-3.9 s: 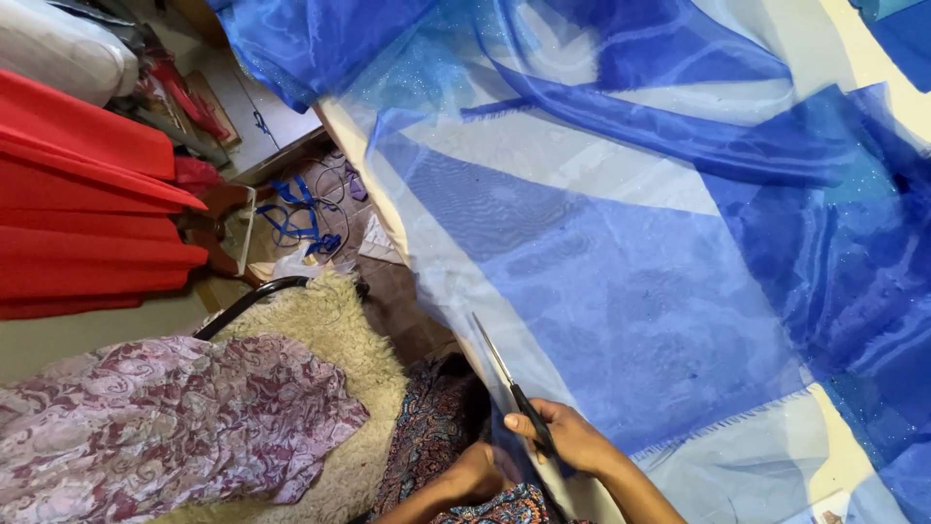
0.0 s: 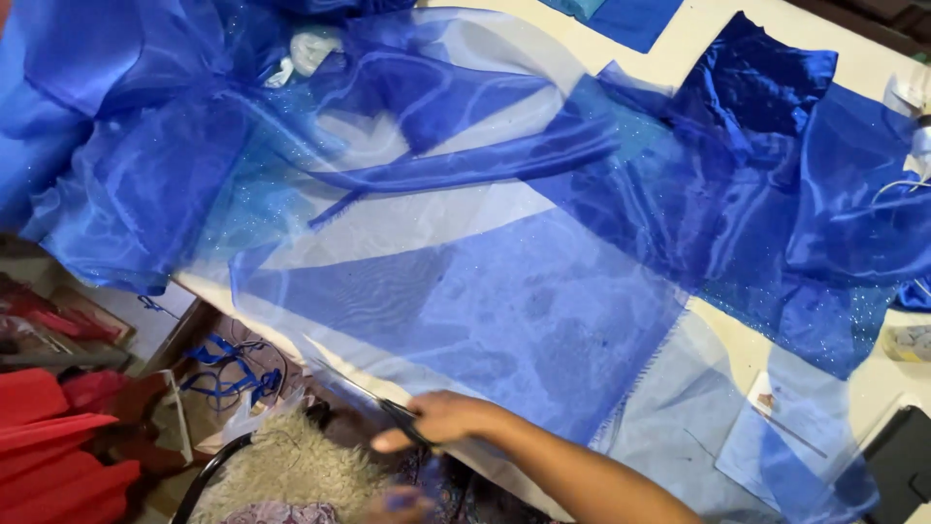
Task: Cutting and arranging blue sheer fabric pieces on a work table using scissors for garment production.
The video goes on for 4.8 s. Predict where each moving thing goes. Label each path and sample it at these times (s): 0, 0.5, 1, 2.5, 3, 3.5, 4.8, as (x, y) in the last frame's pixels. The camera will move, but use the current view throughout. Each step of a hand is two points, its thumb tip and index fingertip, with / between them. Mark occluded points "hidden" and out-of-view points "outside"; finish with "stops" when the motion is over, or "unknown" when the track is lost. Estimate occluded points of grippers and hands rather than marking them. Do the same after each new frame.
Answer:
black-handled scissors: (386, 410) (484, 469) (569, 519) (317, 315) outside hidden outside

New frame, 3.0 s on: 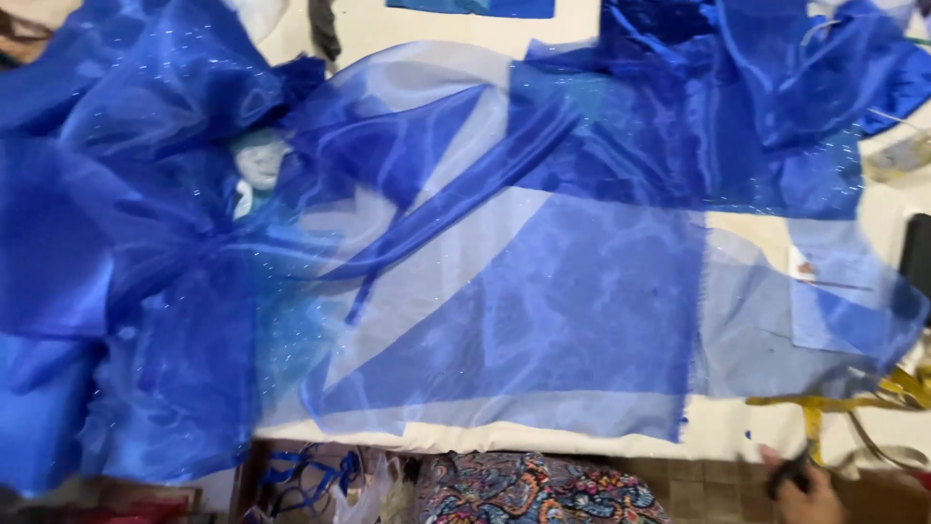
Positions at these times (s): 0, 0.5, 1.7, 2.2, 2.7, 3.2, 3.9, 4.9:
black-handled scissors: (800, 463) hidden (823, 403) (816, 403) (838, 397) (827, 375) (860, 339) (860, 339)

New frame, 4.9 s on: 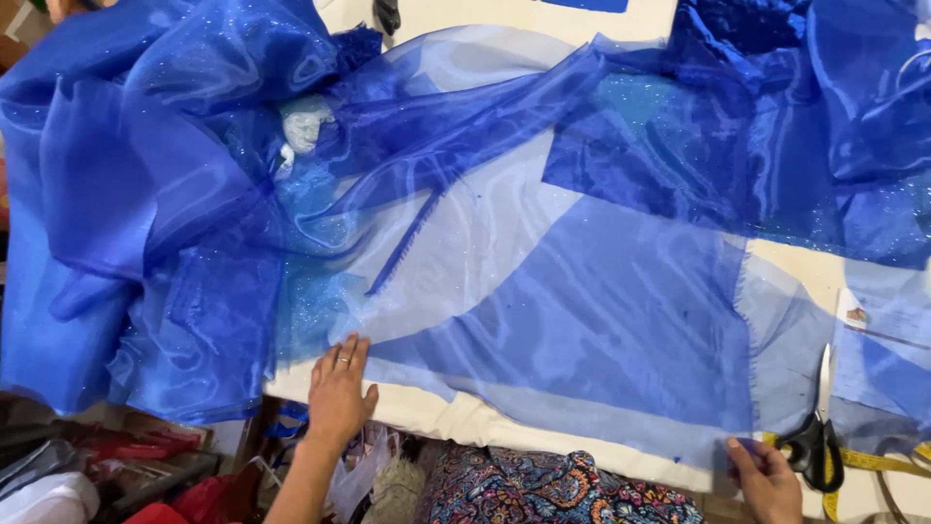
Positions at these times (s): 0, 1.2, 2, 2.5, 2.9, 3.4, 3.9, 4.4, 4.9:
large sheer blue fabric sheet: (516, 247) (544, 229) (540, 217) (534, 228) (534, 229) (537, 223) (545, 222) stops
left hand: (373, 388)/(365, 338) (356, 220)/(362, 232) (370, 298)/(372, 303) (360, 349)/(349, 349) (343, 367)/(316, 362) (352, 350)/(338, 335) (646, 339)/(653, 306) (719, 307)/(713, 259) (682, 232)/(659, 188)
right hand: (733, 441)/(739, 446) (777, 341)/(761, 355) (773, 353)/(762, 358) (740, 378)/(744, 393) (726, 396)/(723, 392) (724, 391)/(744, 391) (760, 300)/(773, 281) (763, 271)/(768, 269) (765, 256)/(770, 260)

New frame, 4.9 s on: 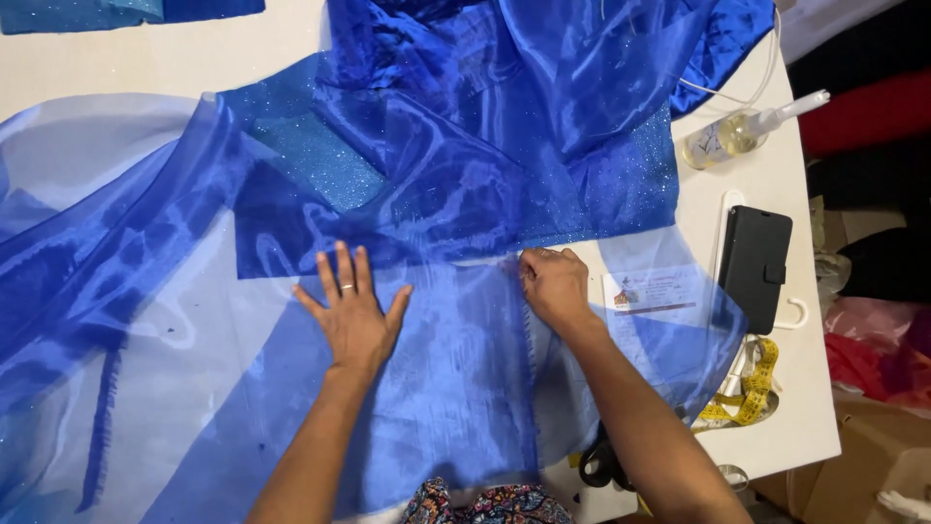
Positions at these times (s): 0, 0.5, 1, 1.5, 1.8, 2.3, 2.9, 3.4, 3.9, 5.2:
black-handled scissors: (599, 457) (599, 457) (599, 457) (610, 434) (670, 481) (715, 464) (739, 475) (580, 488) (560, 453) (568, 489)
large sheer blue fabric sheet: (284, 306) (292, 316) (292, 316) (292, 316) (292, 316) (292, 316) (292, 316) (292, 316) (295, 328) (298, 314)
curved sheer blue fabric panel: (458, 386) (451, 382) (459, 388) (445, 420) (445, 420) (431, 393) (429, 381) (441, 385) stops
left hand: (411, 296)/(367, 253) (509, 437)/(512, 378) (531, 429)/(523, 359) (532, 436)/(520, 360) (534, 441)/(519, 358) (535, 437)/(520, 356) (535, 431)/(522, 348) (483, 446)/(467, 370) (238, 480)/(188, 457) (203, 500)/(196, 513)
right hand: (523, 271)/(530, 274) (585, 324)/(604, 328) (617, 330)/(634, 323) (598, 417)/(621, 408) (643, 466)/(666, 446) (676, 421)/(690, 432) (711, 433)/(723, 442) (543, 458)/(569, 451) (539, 423)/(552, 425) (547, 448)/(559, 456)

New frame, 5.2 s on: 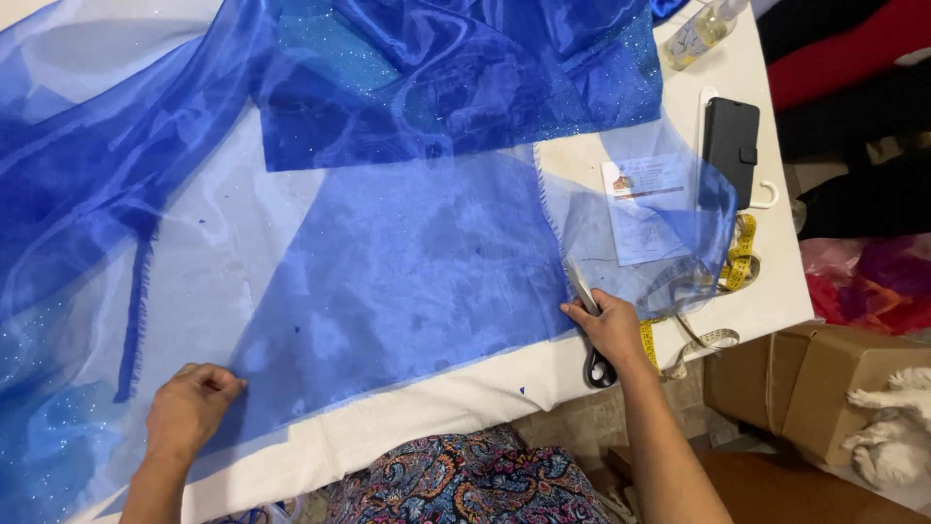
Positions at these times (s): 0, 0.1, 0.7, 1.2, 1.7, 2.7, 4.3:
black-handled scissors: (592, 314) (600, 319) (723, 307) (745, 313) (825, 312) (571, 222) (539, 214)
large sheer blue fabric sheet: (313, 233) (316, 233) (300, 236) (300, 236) (300, 236) (300, 236) (265, 226)
left hand: (241, 382)/(235, 395) (236, 376)/(229, 379) (360, 376)/(328, 331) (364, 375)/(329, 331) (340, 389)/(299, 347) (321, 394)/(278, 355) outside
right hand: (565, 307)/(576, 315) (573, 306)/(590, 322) (712, 283)/(722, 299) (738, 284)/(748, 303) (786, 278)/(848, 294) (556, 201)/(566, 179) (531, 226)/(537, 197)

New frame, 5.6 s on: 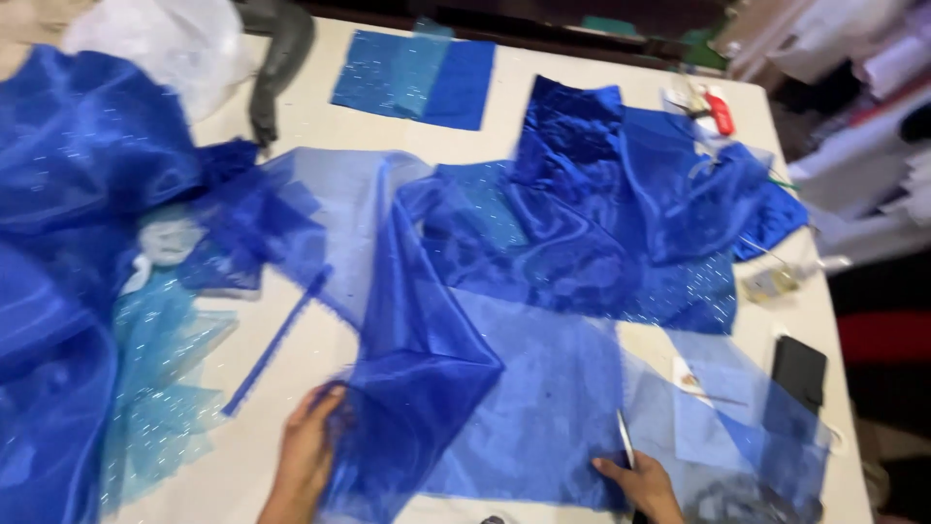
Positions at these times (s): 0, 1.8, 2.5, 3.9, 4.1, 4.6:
black-handled scissors: (628, 451) hidden hidden (698, 299) (744, 362) (702, 422)
large sheer blue fabric sheet: (415, 342) hidden (447, 275) (498, 270) (531, 331) (541, 371)
left hand: (343, 392)/(339, 382) (336, 336)/(324, 309) (304, 266)/(309, 257) (388, 407)/(416, 395) (428, 408)/(442, 399) (598, 381)/(576, 316)

